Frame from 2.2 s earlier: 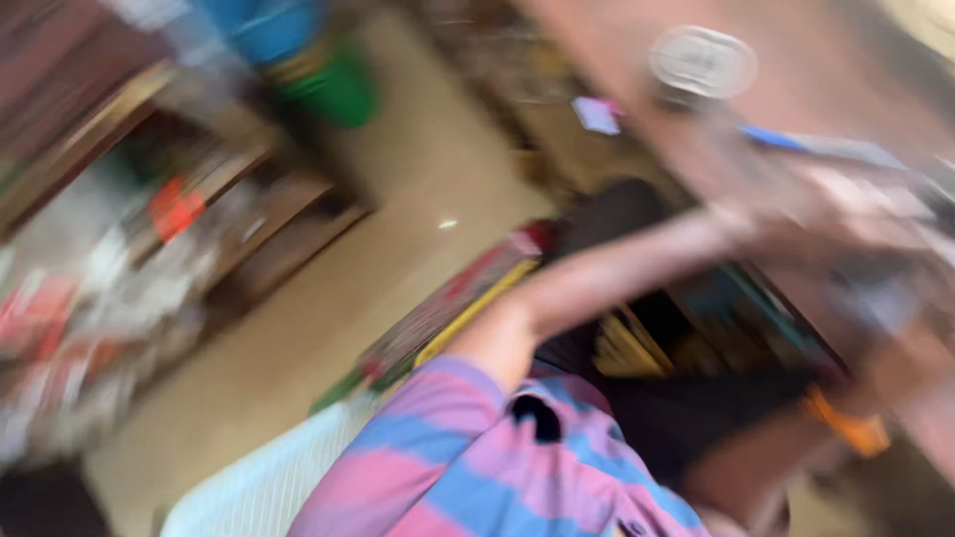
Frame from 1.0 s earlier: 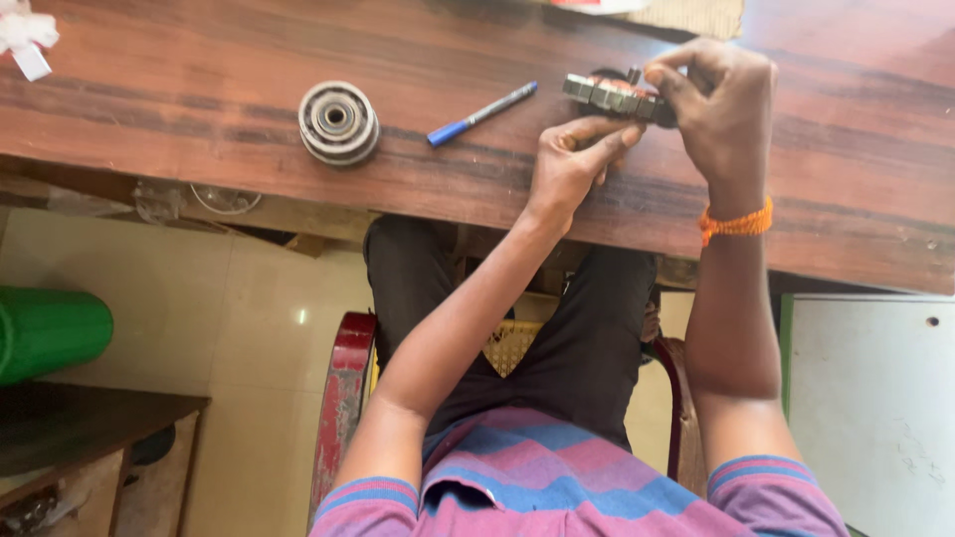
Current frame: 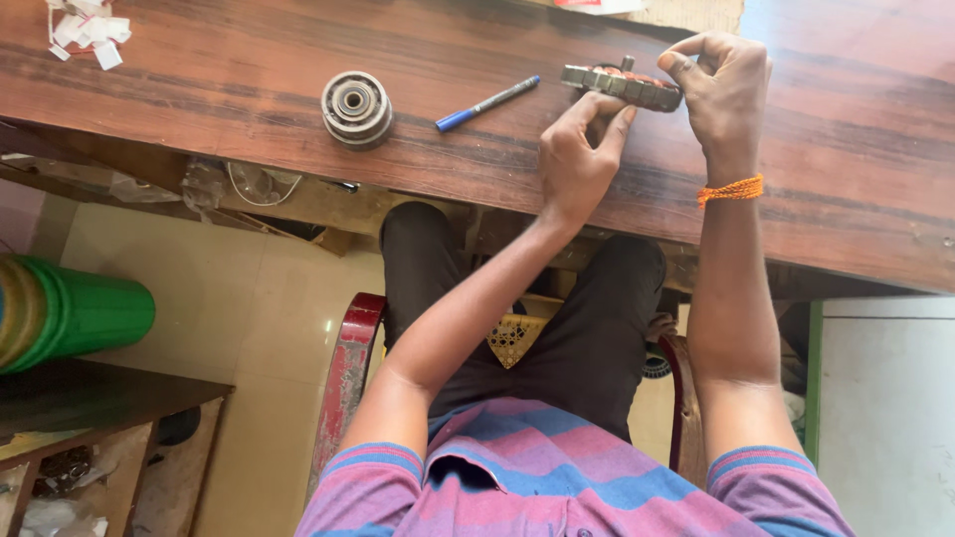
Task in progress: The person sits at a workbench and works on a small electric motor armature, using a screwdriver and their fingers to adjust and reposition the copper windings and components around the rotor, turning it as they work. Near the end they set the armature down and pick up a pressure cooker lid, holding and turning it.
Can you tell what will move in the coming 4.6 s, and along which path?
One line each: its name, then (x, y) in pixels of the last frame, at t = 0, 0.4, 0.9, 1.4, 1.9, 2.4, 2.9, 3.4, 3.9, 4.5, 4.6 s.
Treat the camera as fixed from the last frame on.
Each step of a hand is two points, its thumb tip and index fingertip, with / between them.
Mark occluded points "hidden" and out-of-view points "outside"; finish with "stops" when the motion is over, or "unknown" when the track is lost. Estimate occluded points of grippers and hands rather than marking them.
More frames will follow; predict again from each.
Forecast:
left hand: (632, 112)/(630, 100) (631, 110)/(658, 36) (625, 122)/(647, 101) (629, 114)/(625, 112) (631, 103)/(624, 96) (645, 111)/(664, 58) (630, 125)/(633, 118) (609, 108)/(603, 112) (626, 107)/(616, 103) (636, 110)/(657, 68) (634, 107)/(658, 69)
right hand: (667, 53)/(671, 54) (692, 74)/(694, 78) (623, 143)/(628, 141) (660, 81)/(662, 78) (656, 52)/(656, 53) (657, 96)/(663, 98) (636, 144)/(638, 143) (650, 89)/(652, 88) (651, 53)/(656, 53) (647, 107)/(654, 110) (643, 113)/(650, 117)

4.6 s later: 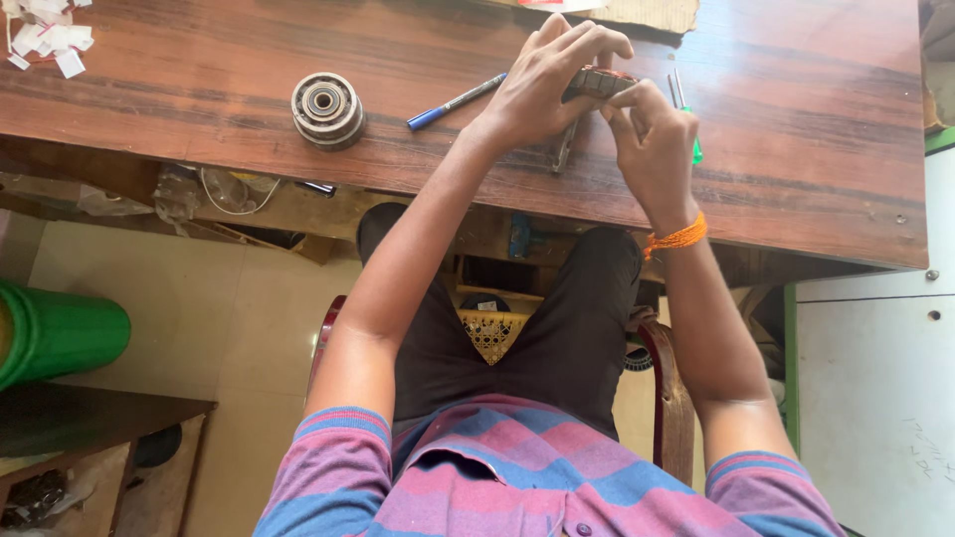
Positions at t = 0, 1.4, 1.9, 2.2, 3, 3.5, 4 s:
left hand: (600, 99)/(620, 60) (589, 108)/(589, 106) (586, 97)/(586, 99) (602, 104)/(601, 69) (600, 114)/(592, 108) (582, 95)/(574, 106) (597, 98)/(583, 53)
right hand: (608, 104)/(615, 108) (608, 73)/(619, 76) (610, 43)/(621, 55) (636, 56)/(643, 67) (611, 135)/(615, 138) (610, 49)/(615, 56) (633, 73)/(644, 72)

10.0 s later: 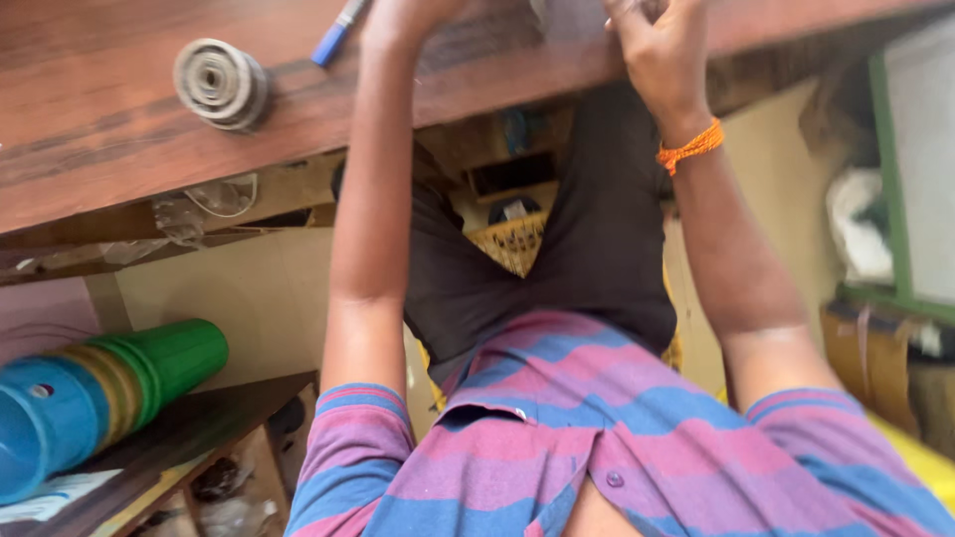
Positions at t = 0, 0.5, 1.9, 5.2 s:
right hand: outside/(609, 7) (719, 165)/(707, 170) (695, 195)/(688, 196) (808, 107)/(798, 125)

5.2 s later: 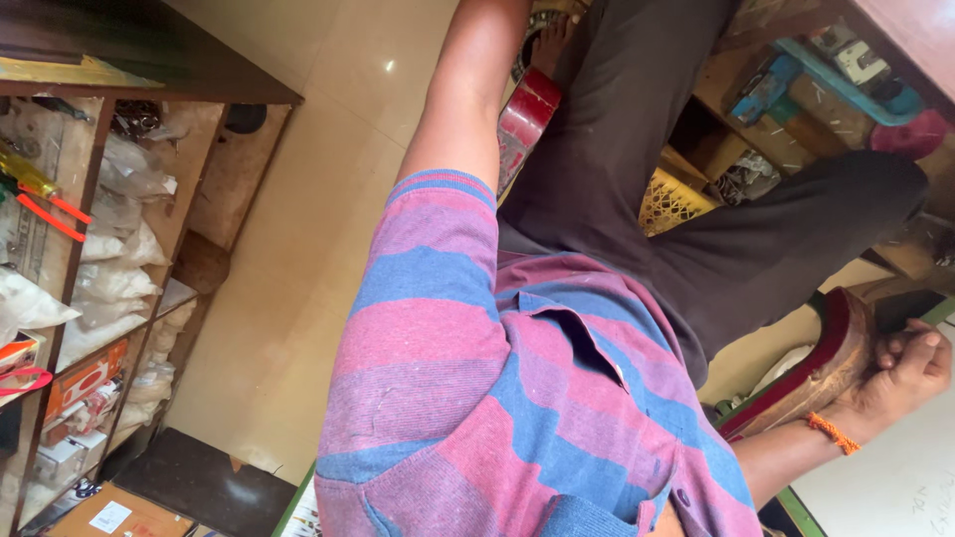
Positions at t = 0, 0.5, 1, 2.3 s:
right hand: (935, 332)/(907, 333) (928, 333)/(902, 333) (864, 319)/(849, 312) (843, 314)/(843, 306)

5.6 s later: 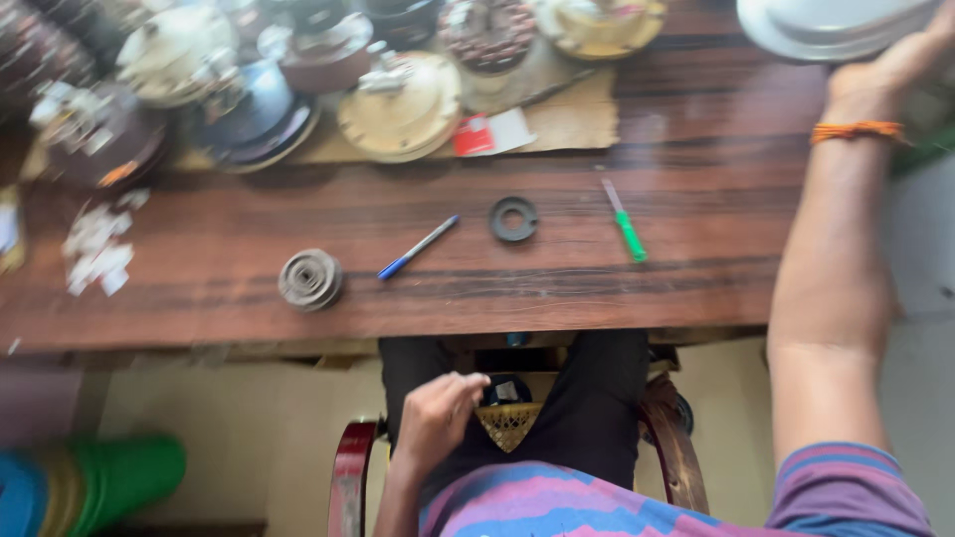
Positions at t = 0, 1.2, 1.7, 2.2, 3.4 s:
silver pressure cooker lid: (836, 21) (571, 369) (560, 372) (548, 365) (398, 423)
left hand: (476, 391)/(482, 379) (468, 327)/(447, 297) (448, 387)/(445, 365) (437, 373)/(442, 350) (311, 421)/(346, 381)
right hand: outside (625, 349)/(608, 249) (676, 337)/(639, 298) (653, 322)/(624, 284) (468, 393)/(447, 379)

